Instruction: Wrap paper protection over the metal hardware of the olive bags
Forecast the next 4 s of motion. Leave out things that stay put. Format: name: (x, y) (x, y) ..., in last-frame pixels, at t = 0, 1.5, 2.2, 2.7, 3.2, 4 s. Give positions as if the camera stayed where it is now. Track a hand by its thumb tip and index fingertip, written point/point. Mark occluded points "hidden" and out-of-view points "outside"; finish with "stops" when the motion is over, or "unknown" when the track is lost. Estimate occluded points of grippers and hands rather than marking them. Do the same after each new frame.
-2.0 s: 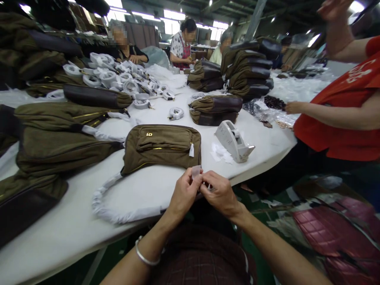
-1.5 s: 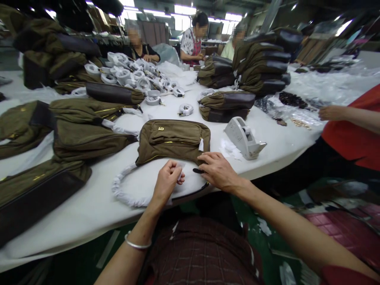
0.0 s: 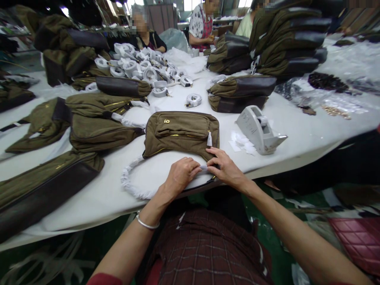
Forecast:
small white paper sleeve: (202, 168) hidden (199, 167) (196, 166) (193, 166) (196, 171)
right hand: (209, 166)/(207, 168) (200, 168)/(193, 161) (201, 169)/(196, 165) (200, 166)/(201, 166) (200, 165)/(202, 169) (200, 173)/(195, 172)

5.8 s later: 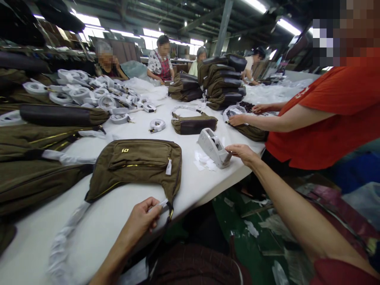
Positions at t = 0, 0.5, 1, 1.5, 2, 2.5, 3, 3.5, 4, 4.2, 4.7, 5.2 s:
olive bag with white-wrapped strap: (138, 165) (138, 165) (140, 168) (136, 168) (135, 166) (130, 165) (127, 166) (136, 168) (139, 167) (138, 166) stops
small white paper sleeve: (162, 204) (162, 204) (164, 205) (161, 209) (162, 210) (161, 212) (160, 208) (160, 211) (160, 212) (158, 211) (155, 212) (153, 214)
left hand: (165, 206)/(159, 213) (164, 206)/(159, 212) (164, 209)/(162, 213) (162, 210)/(162, 216) (163, 211)/(161, 218) (165, 209)/(164, 217) (163, 205)/(157, 217) (161, 212)/(156, 220) (158, 215)/(155, 222) (156, 214)/(152, 221) (153, 214)/(149, 223) (149, 219)/(147, 223)
right hand: (226, 148)/(226, 150) (233, 158)/(234, 160) (193, 193)/(194, 193) (165, 207)/(166, 213) (165, 206)/(167, 216) (170, 204)/(166, 213) (161, 213)/(162, 219) (159, 215)/(163, 220) (160, 214)/(167, 222) (162, 211)/(168, 218) (157, 205)/(152, 189) (158, 215)/(152, 198)

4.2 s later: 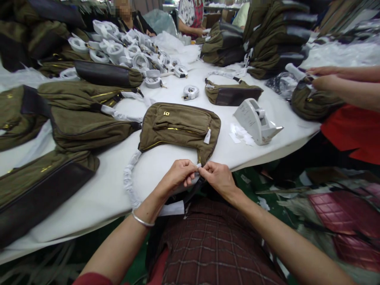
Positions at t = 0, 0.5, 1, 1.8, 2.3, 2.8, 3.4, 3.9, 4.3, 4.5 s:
olive bag with white-wrapped strap: (180, 127) (178, 125) (178, 126) (162, 129) (162, 127) (163, 127) (164, 128) (176, 127) (180, 126) (180, 124)
right hand: (200, 168)/(205, 175) (197, 163)/(193, 149) (200, 170)/(195, 156) (198, 162)/(198, 160) (202, 166)/(201, 165) (201, 162)/(202, 163) (195, 164)/(196, 163) stops

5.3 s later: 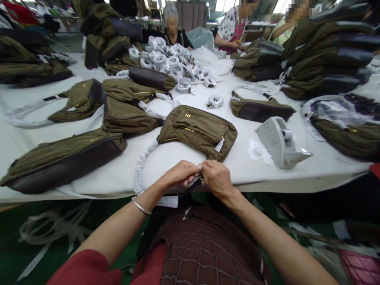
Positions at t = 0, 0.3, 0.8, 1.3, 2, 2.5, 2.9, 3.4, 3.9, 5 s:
olive bag with white-wrapped strap: (199, 131) (197, 132) (191, 129) (222, 116) (272, 95) stops
olive bag with white-wrapped strap: (65, 161) (65, 161) (65, 161) (65, 161) (62, 158) (66, 166) (2, 155) (193, 154) (199, 153) (214, 150)
left hand: (203, 167)/(194, 178) (192, 167)/(186, 176) (188, 168)/(181, 178) (194, 178)/(191, 183) (104, 149)/(98, 140) (69, 157)/(67, 159) unknown
right hand: (201, 169)/(199, 169) (222, 153)/(222, 151) (217, 125)/(215, 133) unknown

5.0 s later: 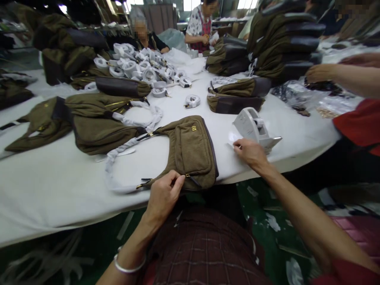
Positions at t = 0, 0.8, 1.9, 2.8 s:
olive bag with white-wrapped strap: (190, 152) (177, 158) (173, 156) (178, 156)
small white paper sleeve: (233, 143) (173, 182) (153, 187) (166, 180)
left hand: (184, 177)/(180, 187) (176, 182)/(176, 182) (152, 186)/(154, 188) (162, 184)/(163, 183)
right hand: (235, 148)/(233, 148) (197, 177)/(188, 179) (169, 180)/(170, 181) (174, 181)/(172, 177)

